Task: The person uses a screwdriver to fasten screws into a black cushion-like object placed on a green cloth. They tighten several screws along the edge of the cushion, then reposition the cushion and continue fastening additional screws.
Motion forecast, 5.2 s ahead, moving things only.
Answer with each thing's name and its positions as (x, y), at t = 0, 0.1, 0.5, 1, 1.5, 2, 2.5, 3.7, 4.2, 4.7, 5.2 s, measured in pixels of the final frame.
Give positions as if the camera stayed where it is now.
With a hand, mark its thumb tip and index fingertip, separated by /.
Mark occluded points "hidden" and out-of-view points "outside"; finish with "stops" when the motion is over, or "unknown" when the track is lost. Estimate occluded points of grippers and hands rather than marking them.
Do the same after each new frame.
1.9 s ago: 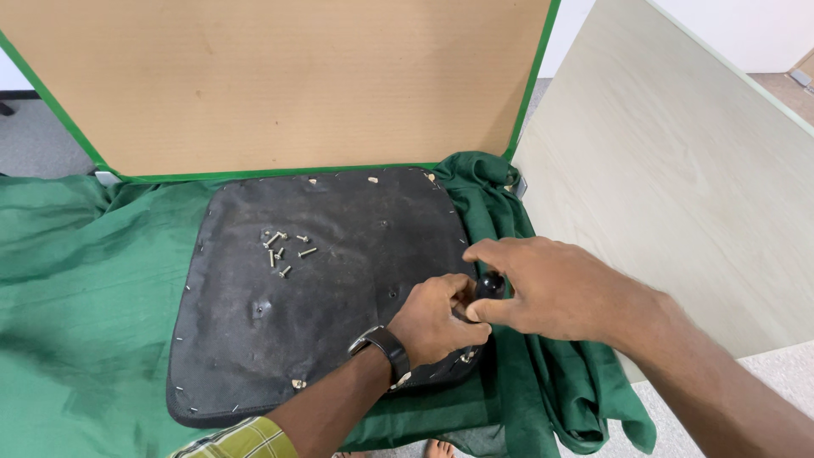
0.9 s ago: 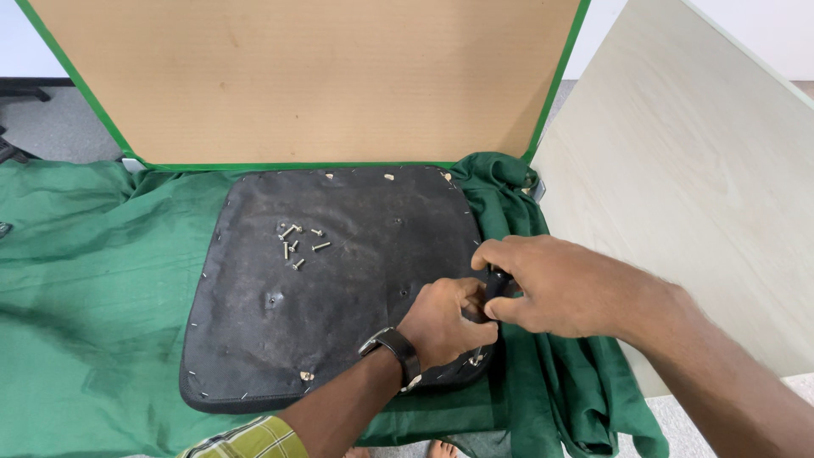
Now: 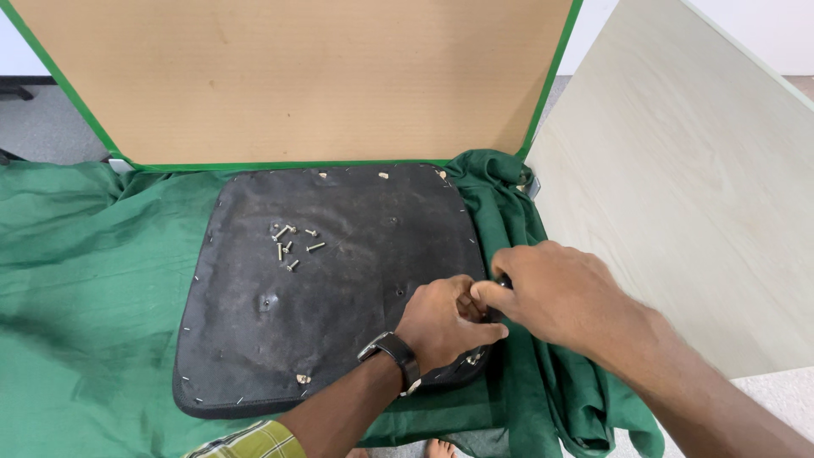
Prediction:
black-handled screwdriver: (495, 309) (494, 303) (492, 314) (495, 306) (492, 317) (495, 304) (487, 318) (483, 313) (489, 300) (478, 303) (480, 301)
left hand: (502, 337)/(479, 317) (496, 331)/(490, 307) (508, 345)/(484, 308) (496, 339)/(482, 315) (508, 343)/(484, 319) (493, 336)/(484, 316) (504, 341)/(487, 313) (506, 341)/(481, 316) (493, 330)/(486, 318) (490, 328)/(464, 311) (488, 325)/(474, 311)
right hand: (488, 298)/(515, 298) (495, 318)/(484, 278) (490, 305)/(522, 302) (488, 311)/(486, 267) (477, 300)/(522, 293) (527, 295)/(521, 290) (465, 295)/(536, 320) (467, 282)/(520, 317) (504, 302)/(495, 290) (461, 289)/(484, 266) (468, 273)/(515, 277)

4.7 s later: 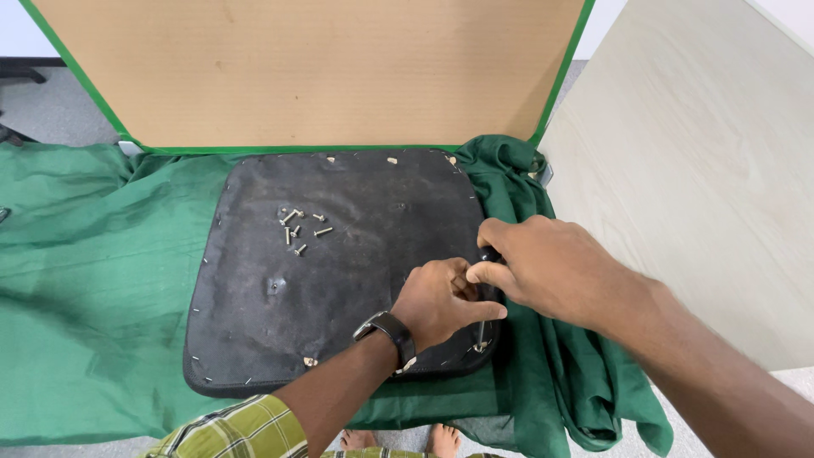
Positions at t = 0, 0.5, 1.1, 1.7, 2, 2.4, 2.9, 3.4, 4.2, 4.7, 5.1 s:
black-handled screwdriver: (487, 290) (489, 289) (508, 287) (498, 303) (501, 303) (500, 295) (495, 300) (501, 302) (486, 287) (489, 286) (501, 295)
left hand: (498, 316)/(472, 299) (496, 313)/(482, 298) (501, 323)/(502, 305) (516, 324)/(498, 306) (514, 328)/(498, 308) (497, 327)/(508, 307) (509, 326)/(487, 304) (519, 328)/(494, 303) (485, 318)/(494, 313) (494, 304)/(481, 289) (514, 318)/(497, 299)
right hand: (470, 275)/(494, 253) (477, 260)/(526, 265) (500, 293)/(534, 281) (502, 277)/(540, 308) (495, 269)/(539, 303) (521, 304)/(510, 290) (498, 292)/(539, 307) (503, 266)/(546, 310) (493, 292)/(478, 256) (485, 264)/(519, 259) (500, 264)/(543, 287)

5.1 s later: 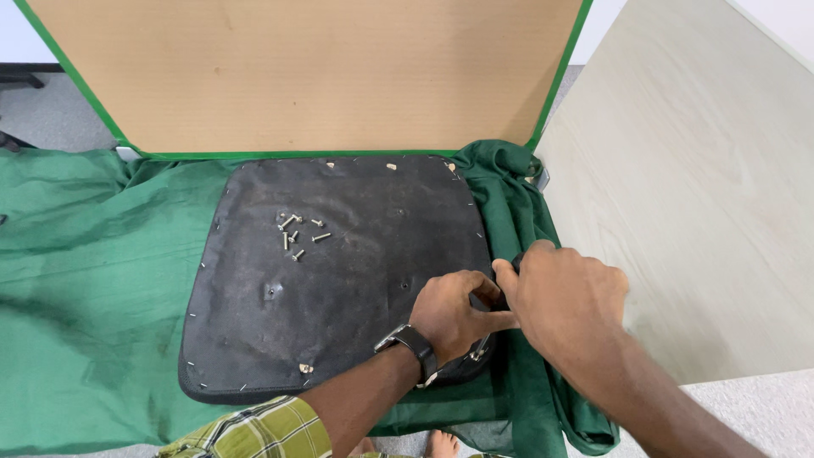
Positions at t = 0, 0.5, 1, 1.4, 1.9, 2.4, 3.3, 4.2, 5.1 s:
black-handled screwdriver: (501, 300) (508, 301) (497, 304) (495, 306) (501, 304) (489, 294) (494, 304) (498, 329) (478, 311)
left hand: (515, 324)/(497, 305) (504, 335)/(504, 325) (508, 325)/(487, 307) (514, 328)/(494, 311) (509, 327)/(492, 302) (488, 330)/(492, 318) (498, 326)/(487, 302) (497, 353)/(500, 343) (498, 337)/(483, 320)
right hand: (500, 270)/(543, 293) (503, 306)/(488, 289) (493, 286)/(532, 284) (500, 284)/(537, 315) (491, 281)/(543, 301) (493, 283)/(482, 261) (492, 269)/(531, 288) (530, 339)/(513, 321) (485, 281)/(515, 309)

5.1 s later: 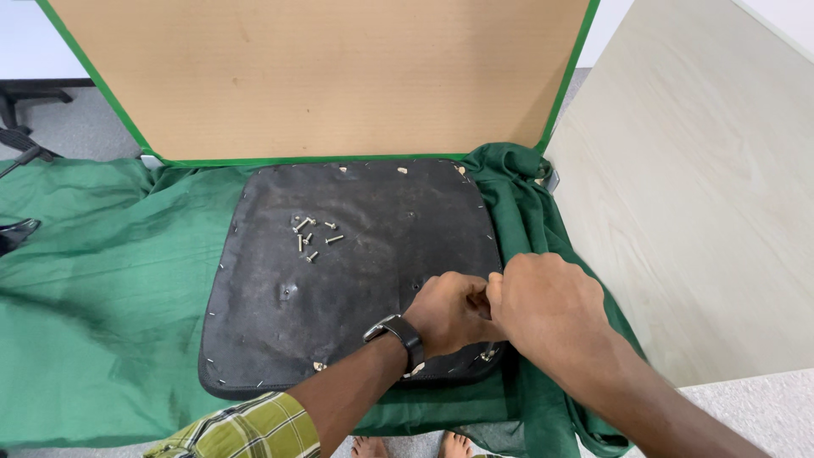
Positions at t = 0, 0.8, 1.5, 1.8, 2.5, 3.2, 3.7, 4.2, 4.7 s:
black-handled screwdriver: (486, 308) (498, 318) (503, 320) (502, 317) (501, 319) (503, 340) (503, 339) (518, 326) (534, 304)
left hand: (506, 333)/(491, 317) (504, 341)/(509, 336) (514, 346)/(502, 320) (527, 352)/(504, 325) (497, 345)/(502, 333) (459, 360)/(474, 333) (459, 358)/(476, 337) (476, 365)/(480, 350) (489, 356)/(481, 363)
right hand: (492, 277)/(522, 305) (505, 329)/(506, 306) (512, 302)/(552, 335) (522, 309)/(548, 342) (508, 321)/(520, 304) (501, 321)/(531, 309) (508, 299)/(537, 332) (537, 296)/(576, 333) (541, 287)/(578, 298)

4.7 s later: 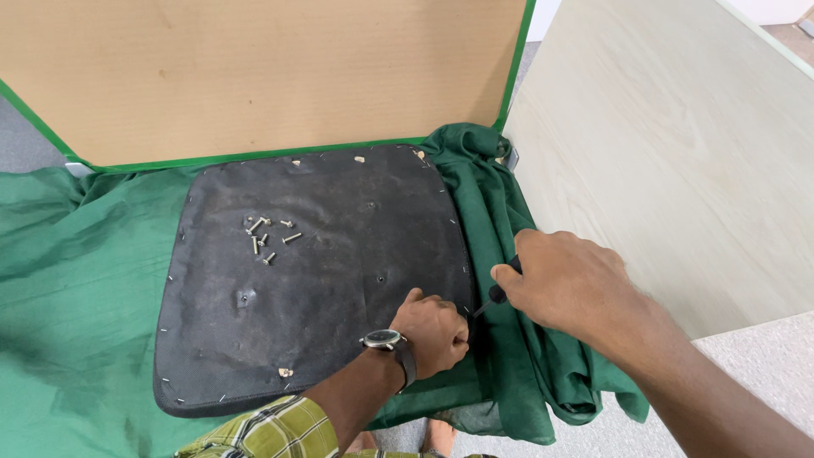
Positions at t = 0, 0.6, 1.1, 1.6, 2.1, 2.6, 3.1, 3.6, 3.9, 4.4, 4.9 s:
black-handled screwdriver: (497, 293) (496, 300) (485, 323) (475, 322) (479, 326) (476, 329) (475, 324) (475, 323) (470, 323) (470, 325) (463, 323)
right hand: (503, 275)/(540, 283) (502, 279)/(536, 293) (490, 303)/(526, 308) (479, 306)/(513, 302) (477, 315)/(504, 301) (479, 315)/(508, 302) (474, 306)/(509, 296) (474, 310)/(503, 297) (476, 316)/(466, 286) (471, 316)/(486, 291) (462, 300)/(504, 318)

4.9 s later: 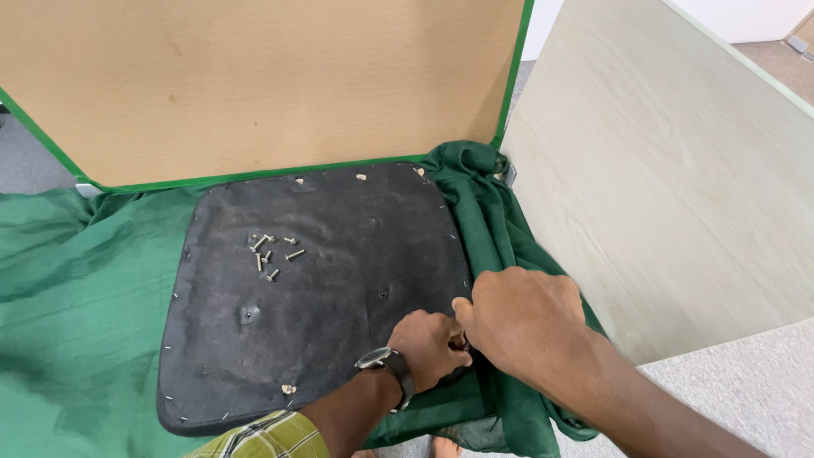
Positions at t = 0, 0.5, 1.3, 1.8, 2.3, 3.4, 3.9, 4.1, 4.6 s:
black-handled screwdriver: (463, 335) (472, 325) (464, 345) (476, 324) (467, 309) (459, 339) (453, 336) (448, 331) (454, 299)
black seat cushion: (314, 291) (314, 291) (314, 291) (314, 291) (314, 291) (332, 294) (332, 295) (330, 290) (325, 275)
left hand: (469, 361)/(459, 351) (467, 349)/(450, 358) (459, 364)/(458, 353) (470, 351)/(459, 349) (464, 353)/(457, 351) (462, 363)/(445, 340) (380, 399)/(409, 286) (376, 400)/(408, 281) (401, 358)/(393, 250)
right hand: (462, 311)/(503, 330) (487, 328)/(479, 310) (461, 304)/(495, 305) (469, 282)/(507, 321) (467, 320)/(444, 301) (450, 310)/(477, 303) (447, 309)/(470, 299) (439, 307)/(463, 293) (447, 271)/(468, 254)

